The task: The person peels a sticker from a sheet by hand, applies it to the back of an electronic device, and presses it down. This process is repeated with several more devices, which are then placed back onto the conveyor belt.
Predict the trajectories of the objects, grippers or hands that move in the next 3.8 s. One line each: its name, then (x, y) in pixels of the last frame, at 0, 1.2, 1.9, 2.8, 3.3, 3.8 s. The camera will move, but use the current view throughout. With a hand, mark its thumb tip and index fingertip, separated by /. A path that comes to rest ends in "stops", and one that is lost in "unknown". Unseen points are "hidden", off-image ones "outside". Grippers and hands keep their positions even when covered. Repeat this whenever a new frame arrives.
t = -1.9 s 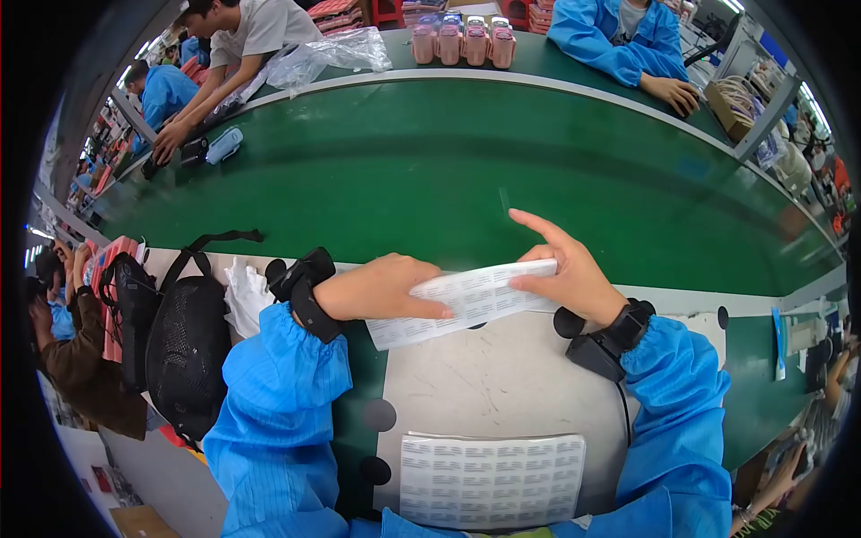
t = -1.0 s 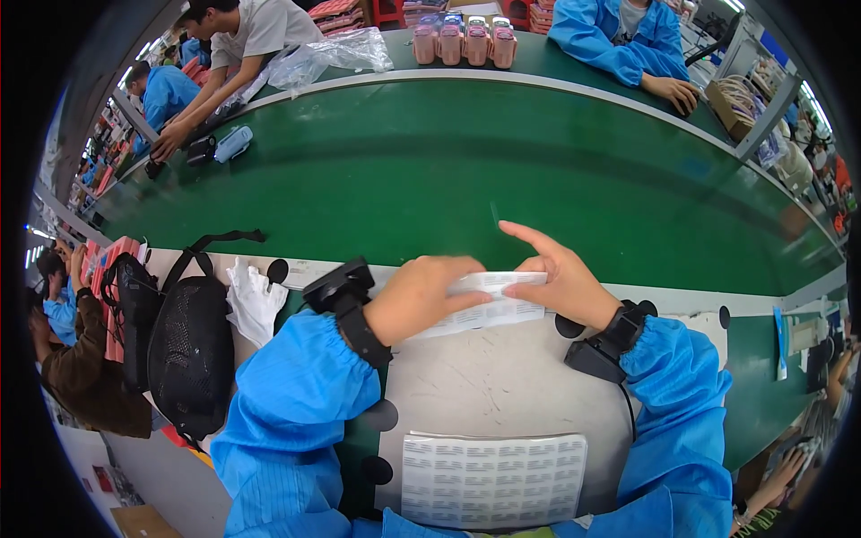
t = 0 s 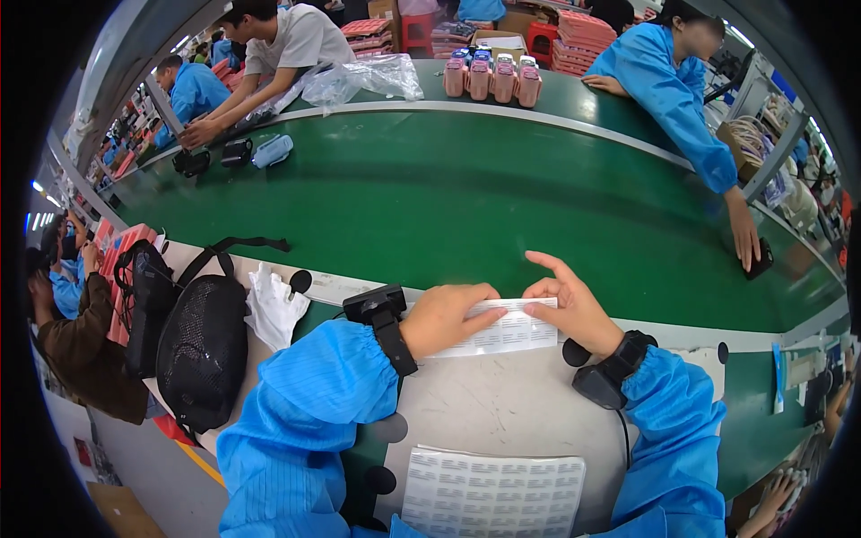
small clear sticker: (522, 243) (528, 234) (536, 265) (541, 262) stops
right hand: (527, 312)/(524, 260) (526, 310)/(530, 249) (554, 269)/(548, 269) unknown

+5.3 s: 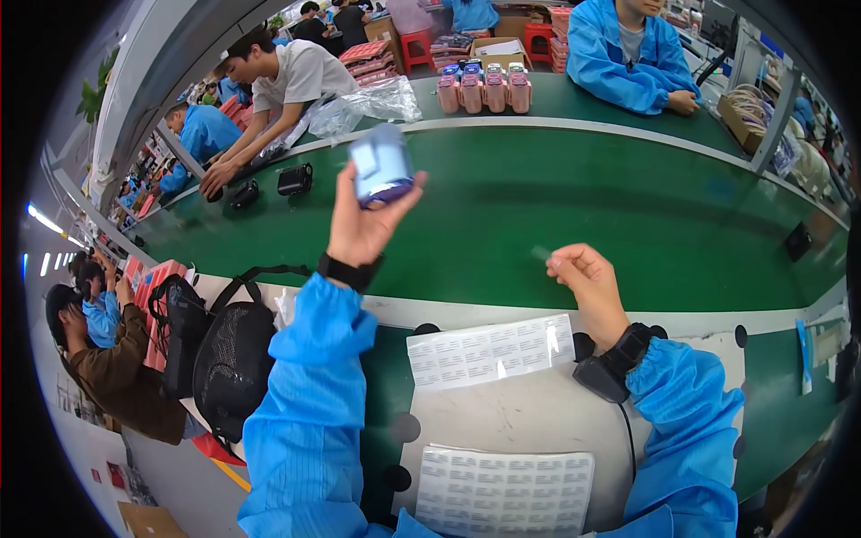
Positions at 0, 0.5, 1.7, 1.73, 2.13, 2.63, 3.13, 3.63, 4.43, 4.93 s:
narrow white sticker sheet: (491, 352) (491, 352) (491, 352) (491, 352) (491, 352) (491, 352) (491, 352) (491, 352) (485, 324) (495, 259)
light blue electronic device: (381, 167) (526, 276) (490, 274) (491, 274) (494, 275) (496, 271) (511, 282) (512, 282) (606, 219) (606, 219)
small clear sticker: (541, 253) (580, 179) (532, 300) (532, 300) (531, 303) (530, 299) hidden hidden hidden hidden
left hand: (357, 163)/(391, 155) (499, 255)/(520, 250) (516, 316)/(494, 240) (516, 316)/(494, 240) (515, 315)/(493, 244) (515, 311)/(486, 236) (507, 289)/(495, 246) (508, 291)/(495, 251) (491, 330)/(495, 302) (445, 260)/(446, 230)
right hand: (556, 262)/(550, 261) (550, 264)/(577, 196) (548, 303)/(552, 299) (548, 303)/(551, 300) (546, 307)/(551, 303) (545, 300)/(554, 301) (546, 276)/(552, 235) (545, 268)/(542, 231) (544, 309)/(528, 264) (564, 257)/(560, 230)

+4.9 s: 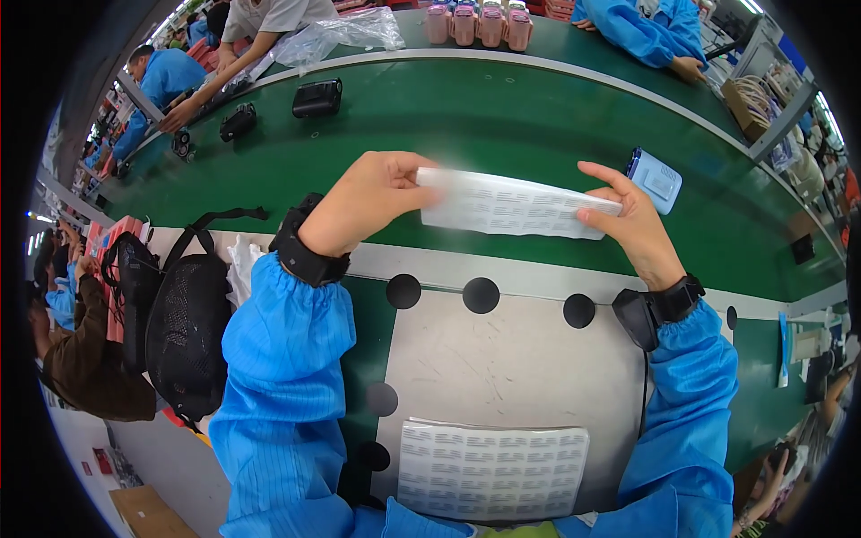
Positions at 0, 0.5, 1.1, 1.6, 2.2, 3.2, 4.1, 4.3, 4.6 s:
narrow white sticker sheet: (514, 206) (505, 266) (510, 270) (492, 293) (483, 289) (481, 278) (490, 284) (489, 295) (481, 317)
small clear sticker: hidden hidden hidden hidden hidden (532, 233) (528, 181) (525, 183) (517, 197)
left hand: (442, 201)/(441, 166) (489, 277)/(497, 223) (507, 295)/(498, 264) (506, 288)/(501, 268) (503, 264)/(499, 261) (496, 248)/(490, 246) (502, 263)/(492, 258) (504, 271)/(496, 266) (477, 279)/(479, 264)
right hand: (580, 212)/(575, 181) (543, 255)/(537, 236) (530, 278)/(528, 260) (526, 286)/(525, 272) (530, 263)/(521, 263) (547, 233)/(543, 227) (537, 259)/(541, 194) (537, 262)/(540, 194) (538, 275)/(534, 207)

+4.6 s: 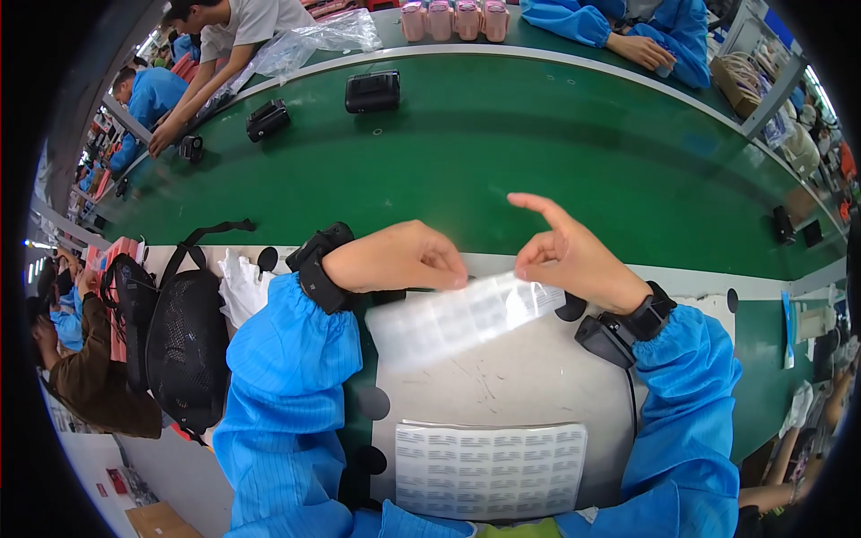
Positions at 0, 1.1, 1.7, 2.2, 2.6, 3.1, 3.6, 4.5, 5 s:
narrow white sticker sheet: (464, 319) (492, 352) stops
black electronic device: (373, 93) (458, 124) (548, 200) (537, 197) (533, 200) (534, 195) (532, 196) (546, 212) (634, 158)
small clear sticker: (498, 192) (576, 131) (588, 119) (569, 173) (551, 219) (545, 222) (542, 223) hidden hidden
left hand: (461, 279)/(464, 262) (424, 91)/(468, 102) (497, 186)/(525, 176) (499, 185)/(509, 159) (510, 198)/(507, 163) (532, 225)/(510, 169) (531, 230)/(504, 169) (511, 198)/(511, 181) (507, 342)/(494, 306)
right hand: (523, 271)/(517, 201) (565, 189)/(573, 153) (543, 223)/(587, 137) (596, 183)/(607, 138) (574, 212)/(575, 210) (564, 219)/(570, 219) (561, 224)/(572, 228) (565, 214)/(552, 162) (641, 155)/(657, 142)

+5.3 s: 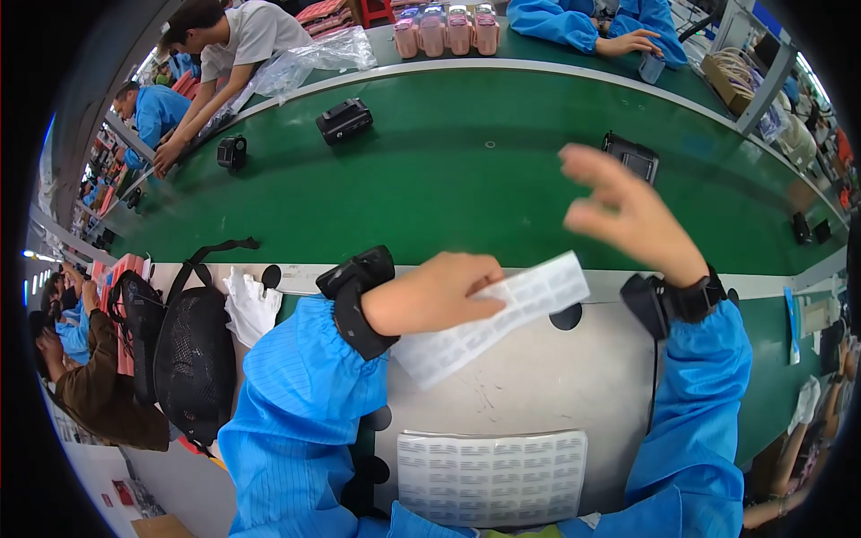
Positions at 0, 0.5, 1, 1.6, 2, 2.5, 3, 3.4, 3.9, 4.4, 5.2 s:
narrow white sticker sheet: (490, 317) (488, 261) (483, 267) (505, 284) (500, 291) (492, 324) stops
black electronic device: (344, 121) (344, 121) (344, 121) (344, 121) (344, 121) (344, 121) (407, 94) (537, 229) (535, 185) (516, 218) (504, 206)
small clear sticker: hidden hidden hidden hidden hidden (510, 179) (545, 133) (599, 102) (616, 104) (593, 97) (540, 220)
left hand: (503, 316)/(493, 302) (486, 251)/(479, 239) (488, 247)/(481, 244) (501, 266)/(489, 267) (482, 277)/(470, 273) (411, 150)/(380, 106) (382, 84)/(405, 95) (504, 194)/(526, 197) (514, 207)/(531, 179) (494, 193)/(509, 175) (501, 198)/(486, 158)
right hand: (582, 200)/(584, 147) (550, 233)/(548, 225) (542, 243)/(532, 204) (541, 258)/(529, 188) (541, 266)/(529, 202) (529, 255)/(526, 189) (550, 204)/(556, 151) (548, 217)/(594, 121) (527, 244)/(613, 121) (538, 259)/(594, 115) (561, 218)/(562, 214)

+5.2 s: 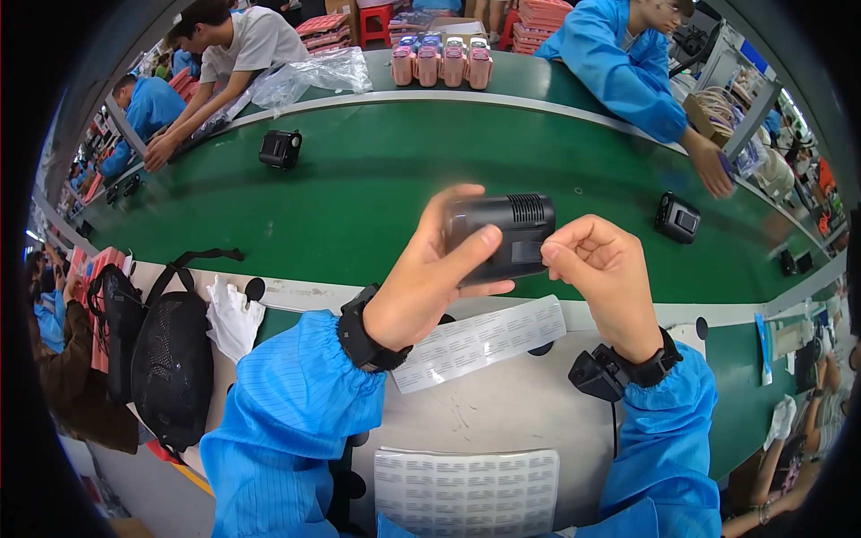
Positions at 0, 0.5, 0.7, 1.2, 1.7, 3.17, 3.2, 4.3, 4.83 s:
narrow white sticker sheet: (479, 343) (479, 343) (479, 343) (479, 343) (479, 343) (473, 311) (473, 307) (480, 298) (477, 355)
black electronic device: (500, 238) (499, 238) (497, 235) (499, 235) (516, 255) (606, 214) stops
left hand: (495, 231)/(480, 193) (505, 262)/(479, 193) (505, 264)/(479, 193) (508, 269)/(478, 195) (504, 253)/(489, 208) (480, 301)/(474, 286) (475, 296)/(469, 284) (462, 274)/(460, 284) (389, 148)/(344, 114)
right hand: (546, 250)/(548, 247) (542, 256)/(545, 254) (535, 261)/(543, 260) (538, 259)/(549, 260) (526, 258)/(563, 190) (525, 296)/(518, 262) (526, 298)/(520, 268) (535, 254)/(537, 248) (534, 250)/(535, 250)

